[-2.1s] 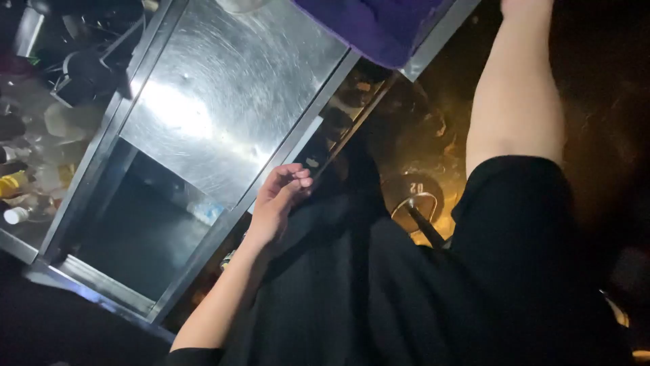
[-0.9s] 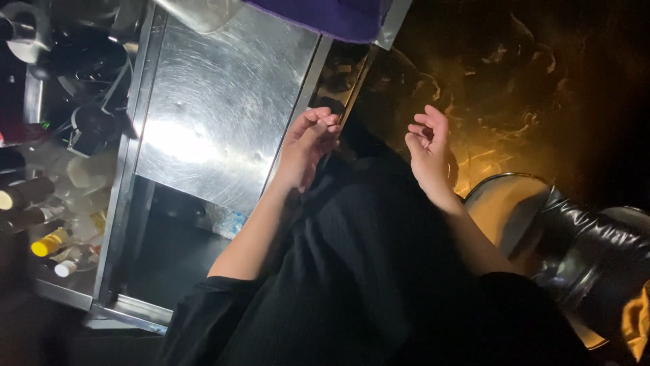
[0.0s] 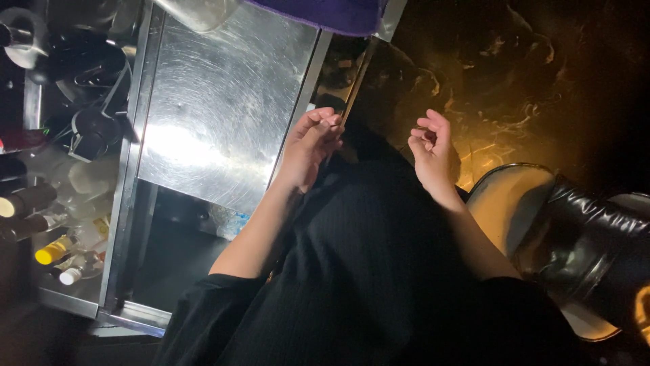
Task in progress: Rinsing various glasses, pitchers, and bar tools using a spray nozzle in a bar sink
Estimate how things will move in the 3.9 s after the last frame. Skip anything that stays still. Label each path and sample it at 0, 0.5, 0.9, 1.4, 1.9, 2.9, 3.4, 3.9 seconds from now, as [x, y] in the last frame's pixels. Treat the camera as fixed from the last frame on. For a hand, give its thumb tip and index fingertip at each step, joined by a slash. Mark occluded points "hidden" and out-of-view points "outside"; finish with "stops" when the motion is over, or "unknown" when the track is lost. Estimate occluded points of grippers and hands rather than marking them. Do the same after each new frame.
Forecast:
left hand: [328, 124]/[331, 113] [325, 126]/[329, 116] [322, 120]/[324, 110] [312, 83]/[309, 74] [346, 27]/[338, 18] [360, 9]/outside [349, 5]/outside outside
right hand: [412, 139]/[429, 114] [406, 139]/[420, 116] [408, 128]/[420, 103] [404, 41]/[406, 21] outside outside outside outside

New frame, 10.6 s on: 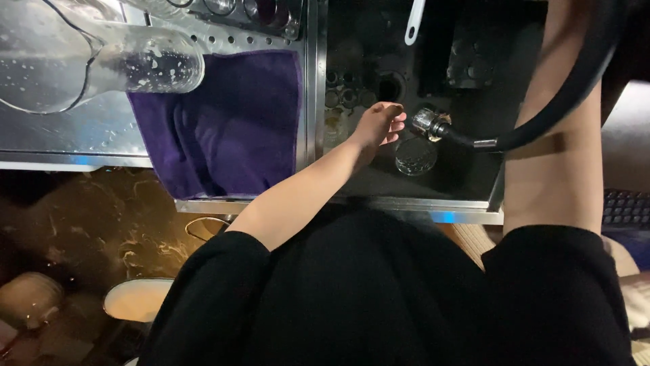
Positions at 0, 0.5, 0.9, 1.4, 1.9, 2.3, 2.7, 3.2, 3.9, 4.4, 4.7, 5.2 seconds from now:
spray nozzle with black hose: [431, 124] [431, 124] [431, 124] [414, 133] [437, 147] [446, 139] [430, 132] [435, 132] [434, 133] [444, 134] [435, 130] [436, 133]
tall clear beer glass: [414, 155] [414, 155] [414, 155] [414, 155] [412, 158] [405, 130] [397, 129] [405, 118] [405, 137] [411, 122] [402, 127] [406, 127]
left hand: [402, 107]/[401, 108] [411, 93]/[412, 94] [380, 78]/[386, 74] [386, 71]/[392, 78] [394, 173]/[391, 172] [394, 154]/[387, 161] [402, 150]/[391, 158] [402, 143]/[397, 146] [421, 149]/[412, 155] [417, 143]/[419, 114] [405, 149]/[404, 146] [413, 144]/[405, 151]

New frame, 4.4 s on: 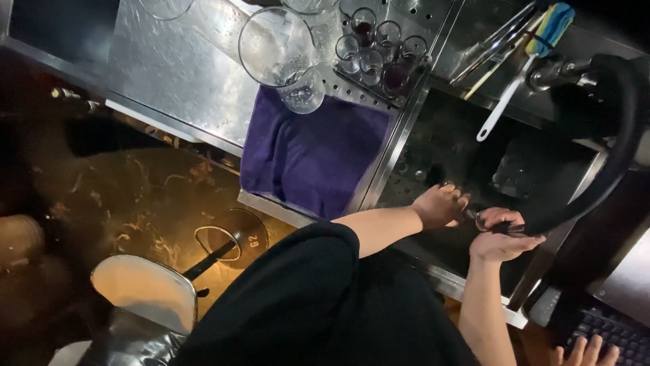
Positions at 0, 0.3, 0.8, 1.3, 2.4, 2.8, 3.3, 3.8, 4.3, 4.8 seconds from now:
spray nozzle with black hose: [482, 221] [475, 214] [474, 218] [475, 217] [528, 221] [541, 217] [546, 217] [538, 217] [478, 214] [480, 211]
tall clear beer glass: [457, 201] [446, 201] [446, 205] [453, 192] [465, 211] [473, 219] [495, 237] [463, 224] [459, 210] [450, 206]
left hand: [456, 220]/[465, 198] [446, 221]/[445, 219] [450, 222]/[441, 225] [447, 211]/[438, 210] [450, 185]/[452, 188] [449, 177]/[451, 182] [454, 175]/[456, 185] [466, 204]/[452, 212] [465, 224]/[454, 229] [444, 219]/[446, 215]
right hand: [540, 244]/[495, 224] [539, 241]/[493, 222] [538, 247]/[492, 225] [538, 245]/[492, 223] [596, 251]/[553, 228] [623, 245]/[573, 223] [621, 234]/[568, 223] [611, 236]/[560, 223] [554, 223]/[502, 218] [552, 221]/[502, 216]

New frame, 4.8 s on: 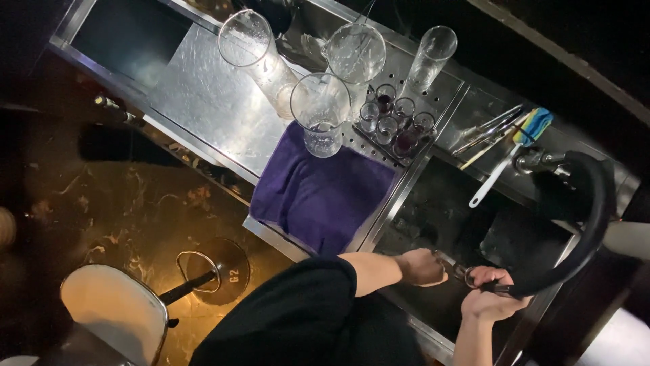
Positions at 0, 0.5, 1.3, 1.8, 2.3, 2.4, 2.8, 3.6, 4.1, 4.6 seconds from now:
spray nozzle with black hose: [466, 274] [455, 281] [452, 283] [453, 282] [453, 283] [453, 279] [453, 280] [458, 284] stops
tall clear beer glass: [440, 262] [432, 266] [428, 273] [427, 266] [431, 262] [433, 265] [436, 263] [439, 272] [449, 264] [447, 266]
left hand: [432, 278]/[434, 274] [427, 281]/[421, 277] [419, 294]/[418, 287] [426, 283]/[424, 278] [427, 275]/[432, 271] [429, 279]/[421, 279] [426, 273]/[436, 269] [434, 296]/[443, 266] [443, 274]/[452, 272] [448, 280]/[448, 275]
right hand: [530, 292]/[486, 281] [521, 293]/[477, 285] [522, 296]/[476, 286] [516, 295]/[475, 282] [517, 299]/[476, 282] [517, 296]/[480, 283] [516, 298]/[479, 285] [521, 304]/[481, 287] [529, 303]/[490, 287] [527, 302]/[486, 286]

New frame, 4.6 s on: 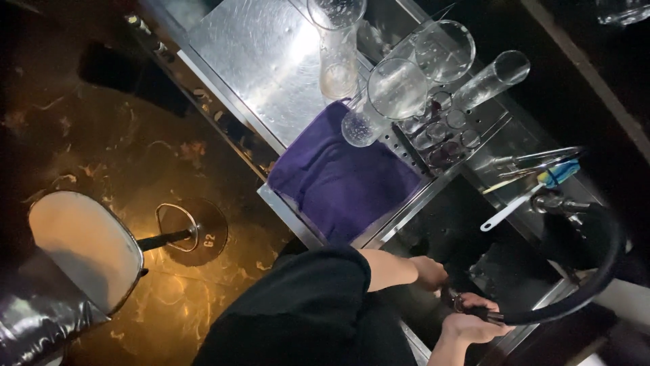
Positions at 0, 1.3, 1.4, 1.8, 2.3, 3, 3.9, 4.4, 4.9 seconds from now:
spray nozzle with black hose: [453, 299] [452, 300] [451, 301] [451, 298] [455, 299] [452, 299] [472, 315] [495, 326] [496, 329]
tall clear beer glass: [439, 280] [433, 277] [433, 279] [436, 277] [442, 276] [432, 276] [434, 257] [429, 293] [446, 320]
left hand: [437, 293]/[436, 288] [425, 276]/[438, 279] [425, 278]/[441, 280] [428, 277]/[439, 281] [439, 282]/[432, 284] [404, 297]/[413, 288] [427, 278]/[423, 275] [438, 263]/[429, 270] [439, 264]/[434, 272]
right hand: [511, 330]/[475, 306] [509, 332]/[473, 309] [508, 333]/[475, 309] [508, 331]/[474, 307] [502, 324]/[479, 307] [481, 322]/[469, 296] [464, 305]/[469, 301] [484, 324]/[496, 315] [489, 326]/[504, 315]

